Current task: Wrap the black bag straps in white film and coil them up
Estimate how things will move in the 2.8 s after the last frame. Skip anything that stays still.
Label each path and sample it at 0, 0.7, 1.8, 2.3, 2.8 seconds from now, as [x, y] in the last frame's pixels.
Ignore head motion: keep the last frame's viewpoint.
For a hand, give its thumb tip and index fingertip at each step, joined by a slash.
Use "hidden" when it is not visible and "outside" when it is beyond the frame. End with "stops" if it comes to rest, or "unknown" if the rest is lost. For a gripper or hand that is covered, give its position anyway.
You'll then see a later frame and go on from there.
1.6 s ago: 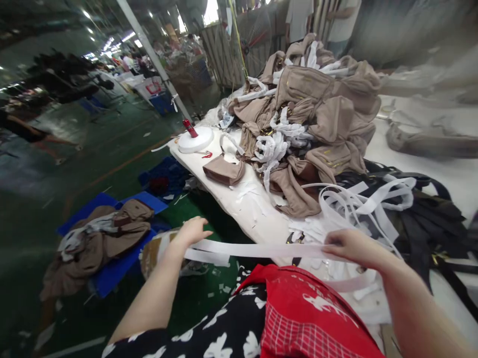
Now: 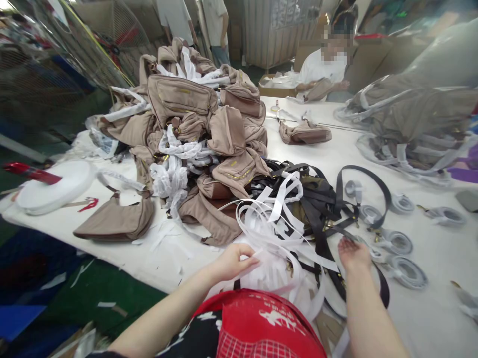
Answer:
white film sleeve: [258, 268] [263, 341] [234, 324] [236, 312] [234, 314]
black bag strap with gold clasps: [336, 261] [298, 318] [271, 320] [269, 298] [261, 296]
left hand: [260, 260]/[255, 265] [256, 356]/[249, 342] [234, 345]/[240, 328] [239, 324]/[244, 315] [236, 333]/[240, 319]
right hand: [353, 230]/[349, 235] [266, 317]/[255, 288] [236, 311]/[227, 293] [247, 283]/[239, 277] [275, 268]/[262, 258]

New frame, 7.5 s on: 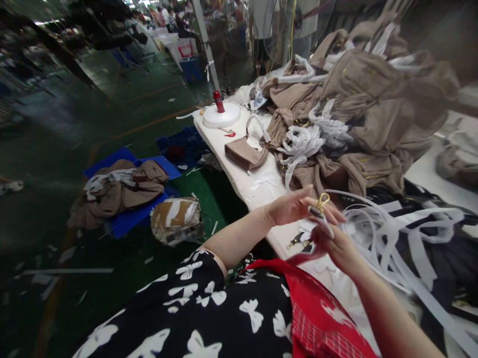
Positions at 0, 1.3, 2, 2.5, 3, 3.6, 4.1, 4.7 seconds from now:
white film sleeve: [317, 231] [333, 292] outside [372, 338] [416, 296] [407, 286] [356, 210] [374, 207]
black bag strap with gold clasps: [317, 227] [333, 292] outside [372, 338] [416, 296] [407, 286] [356, 210] [374, 207]
left hand: [326, 192]/[338, 222] [319, 223]/[325, 217] outside/[310, 333] unknown
right hand: [316, 234]/[309, 234] [331, 356]/[314, 336] outside outside/[315, 351] [393, 311]/[399, 279] outside/[418, 324] [355, 240]/[358, 235] [389, 217]/[371, 216]

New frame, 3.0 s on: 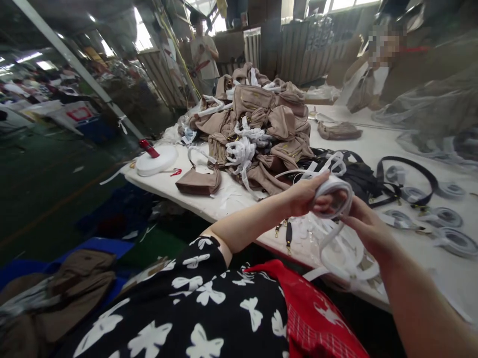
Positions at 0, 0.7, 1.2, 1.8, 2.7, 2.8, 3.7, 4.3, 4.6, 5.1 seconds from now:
white film sleeve: [333, 199] [329, 198] [291, 176] [298, 169] [290, 215] [291, 215] [255, 228] [263, 221] [263, 219] [271, 224]
black bag strap with gold clasps: [333, 199] [329, 198] [291, 176] [298, 169] [290, 215] [291, 215] [255, 228] [263, 221] [263, 219] [271, 224]
left hand: [326, 172]/[342, 200] [322, 207]/[311, 207] unknown
right hand: [331, 215]/[328, 199] [356, 213]/[342, 212] [300, 194]/[301, 191] [306, 170]/[300, 175] [291, 213]/[286, 217] [291, 213]/[286, 216] [287, 212]/[286, 213] [287, 217]/[287, 214] [285, 212]/[287, 214] [283, 210]/[288, 216]

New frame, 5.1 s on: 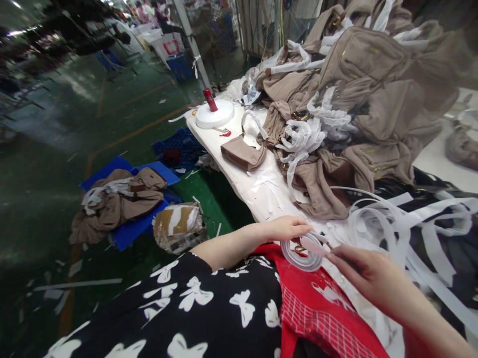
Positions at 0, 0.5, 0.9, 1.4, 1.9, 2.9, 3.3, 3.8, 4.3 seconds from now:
white film sleeve: [302, 253] [307, 255] [308, 251] [311, 259] [312, 256] [318, 259] [320, 256] [328, 264] [317, 264]
black bag strap with gold clasps: [302, 253] [307, 255] [308, 251] [311, 259] [312, 256] [318, 259] [320, 256] [328, 264] [317, 264]
small white film piece: [314, 246] [312, 237] [321, 240] [331, 230] [332, 234] [339, 240] [339, 236] [353, 253] [331, 246]
left hand: [313, 230]/[315, 235] [320, 233]/[319, 240] [323, 229]/[319, 238] [337, 245]/[323, 246] [336, 237]/[326, 242] [337, 238]/[326, 241] [339, 238]/[338, 235] [348, 254]/[343, 253] [337, 263]/[330, 250]
right hand: [331, 257]/[331, 263] [315, 242]/[318, 246] [325, 248]/[335, 257] [332, 230]/[332, 237] [336, 231]/[332, 233] [345, 239]/[335, 241] [342, 238]/[336, 242] [357, 244]/[347, 253] [343, 253]/[336, 255]

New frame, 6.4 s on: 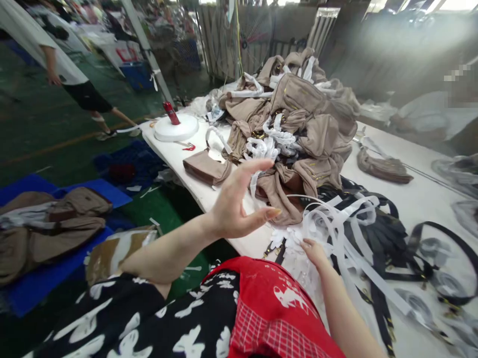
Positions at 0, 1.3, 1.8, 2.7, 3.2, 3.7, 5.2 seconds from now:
white film sleeve: [305, 239] [210, 245] [327, 335] [303, 234] [305, 243] [321, 239] [282, 240]
black bag strap with gold clasps: hidden hidden hidden hidden hidden [401, 286] [328, 217]
left hand: [278, 214]/[272, 163] [198, 244]/[193, 248] [299, 291]/[307, 274] [307, 225]/[307, 228] [327, 243]/[312, 239] [333, 248]/[315, 243] [289, 258]/[285, 251]
right hand: [297, 239]/[301, 239] [289, 240]/[282, 231] unknown

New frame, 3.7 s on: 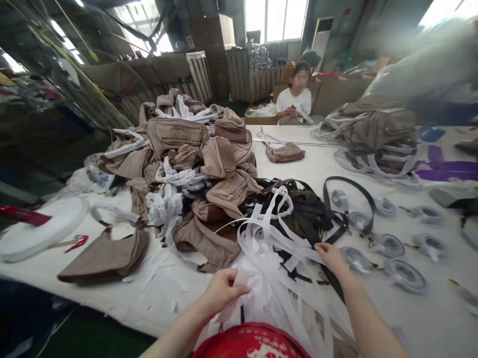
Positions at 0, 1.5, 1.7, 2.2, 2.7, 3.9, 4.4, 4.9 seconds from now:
white film sleeve: [241, 284] outside outside [158, 355] outside [161, 356] [170, 344] [159, 355]
black bag strap with gold clasps: [332, 261] [169, 317] [190, 303] [197, 312] [204, 323] [195, 302] [202, 298] [187, 312]
left hand: [252, 291]/[240, 291] outside outside outside outside [155, 351]/[177, 354] [163, 337]/[183, 343] [155, 342]/[170, 356]
right hand: [316, 248]/[312, 249] [151, 332]/[166, 302] [168, 329]/[183, 317] unknown

